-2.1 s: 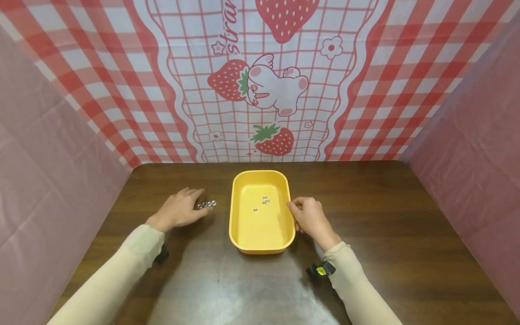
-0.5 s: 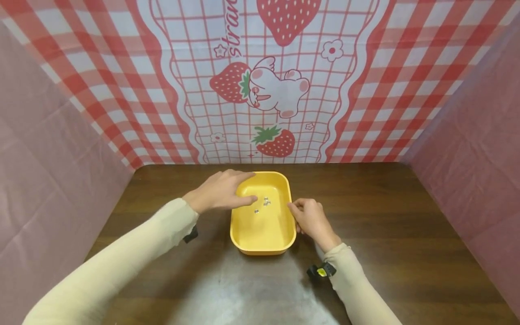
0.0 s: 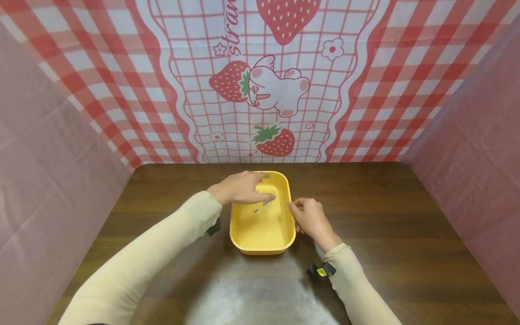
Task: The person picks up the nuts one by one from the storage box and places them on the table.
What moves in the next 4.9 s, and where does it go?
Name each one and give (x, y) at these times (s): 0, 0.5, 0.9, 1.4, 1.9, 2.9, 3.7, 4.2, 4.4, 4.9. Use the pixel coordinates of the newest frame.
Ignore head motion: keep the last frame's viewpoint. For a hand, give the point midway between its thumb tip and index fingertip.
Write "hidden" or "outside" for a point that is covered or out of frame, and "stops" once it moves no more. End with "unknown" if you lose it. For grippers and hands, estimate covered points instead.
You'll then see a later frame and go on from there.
left hand: (276, 185) (279, 182) (281, 183) (276, 188) (270, 198) (265, 198) stops

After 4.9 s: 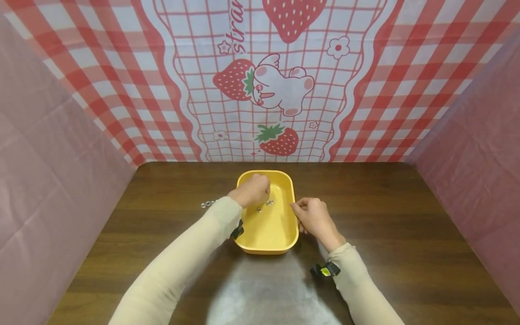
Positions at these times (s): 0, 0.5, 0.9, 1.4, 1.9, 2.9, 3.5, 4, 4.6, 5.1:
small silver hex nut: (268, 195) (266, 191) (265, 190) (261, 189) (244, 187) (209, 199) (201, 206) stops
left hand: (266, 194) (264, 192) (264, 190) (264, 191) (249, 185) (215, 199) (206, 206) stops

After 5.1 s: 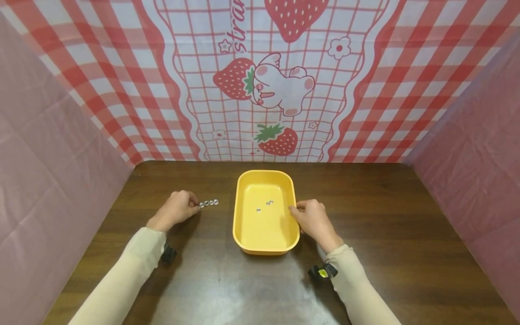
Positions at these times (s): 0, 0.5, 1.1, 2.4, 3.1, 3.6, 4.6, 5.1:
left hand: (205, 205) (207, 205) (214, 203) (239, 198) (268, 182) (279, 175) (282, 181) (281, 187)

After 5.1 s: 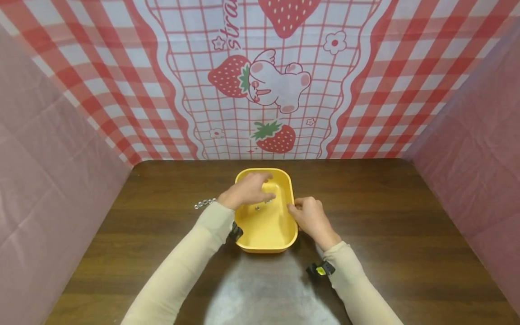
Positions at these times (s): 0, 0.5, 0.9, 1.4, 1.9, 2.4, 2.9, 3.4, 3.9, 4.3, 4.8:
small silver hex nut: hidden hidden hidden hidden hidden (272, 202) (272, 200) (265, 198) (252, 192) (241, 194) (222, 196)
left hand: (279, 185) (278, 189) (272, 201) (271, 199) (270, 200) (271, 199) (271, 197) (267, 195) (255, 191) (244, 195) (226, 197)

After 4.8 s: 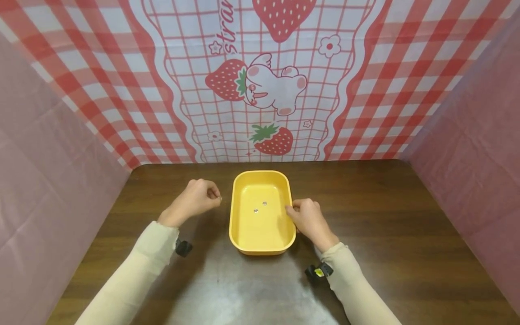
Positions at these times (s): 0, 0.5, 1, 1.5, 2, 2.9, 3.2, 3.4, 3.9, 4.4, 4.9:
small silver hex nut: (220, 199) (207, 205) (198, 210) (193, 213) stops
left hand: (224, 199) (211, 205) (202, 212) (198, 213) (198, 213) (198, 212) (202, 205) (208, 199) (225, 202) (243, 199) (266, 192)

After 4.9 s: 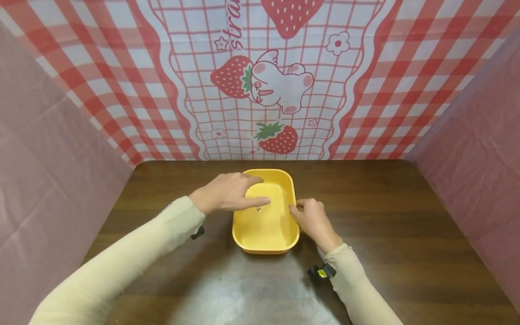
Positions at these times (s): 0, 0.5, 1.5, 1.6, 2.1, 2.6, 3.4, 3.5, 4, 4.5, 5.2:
small silver hex nut: (268, 202) (268, 202) (268, 202) (268, 202) hidden hidden (268, 202) (267, 201) (264, 196) (245, 194) (214, 199)
left hand: (270, 191) (279, 179) (276, 190) (276, 192) (268, 200) (269, 199) (269, 197) (267, 196) (262, 195) (249, 195) (217, 201)

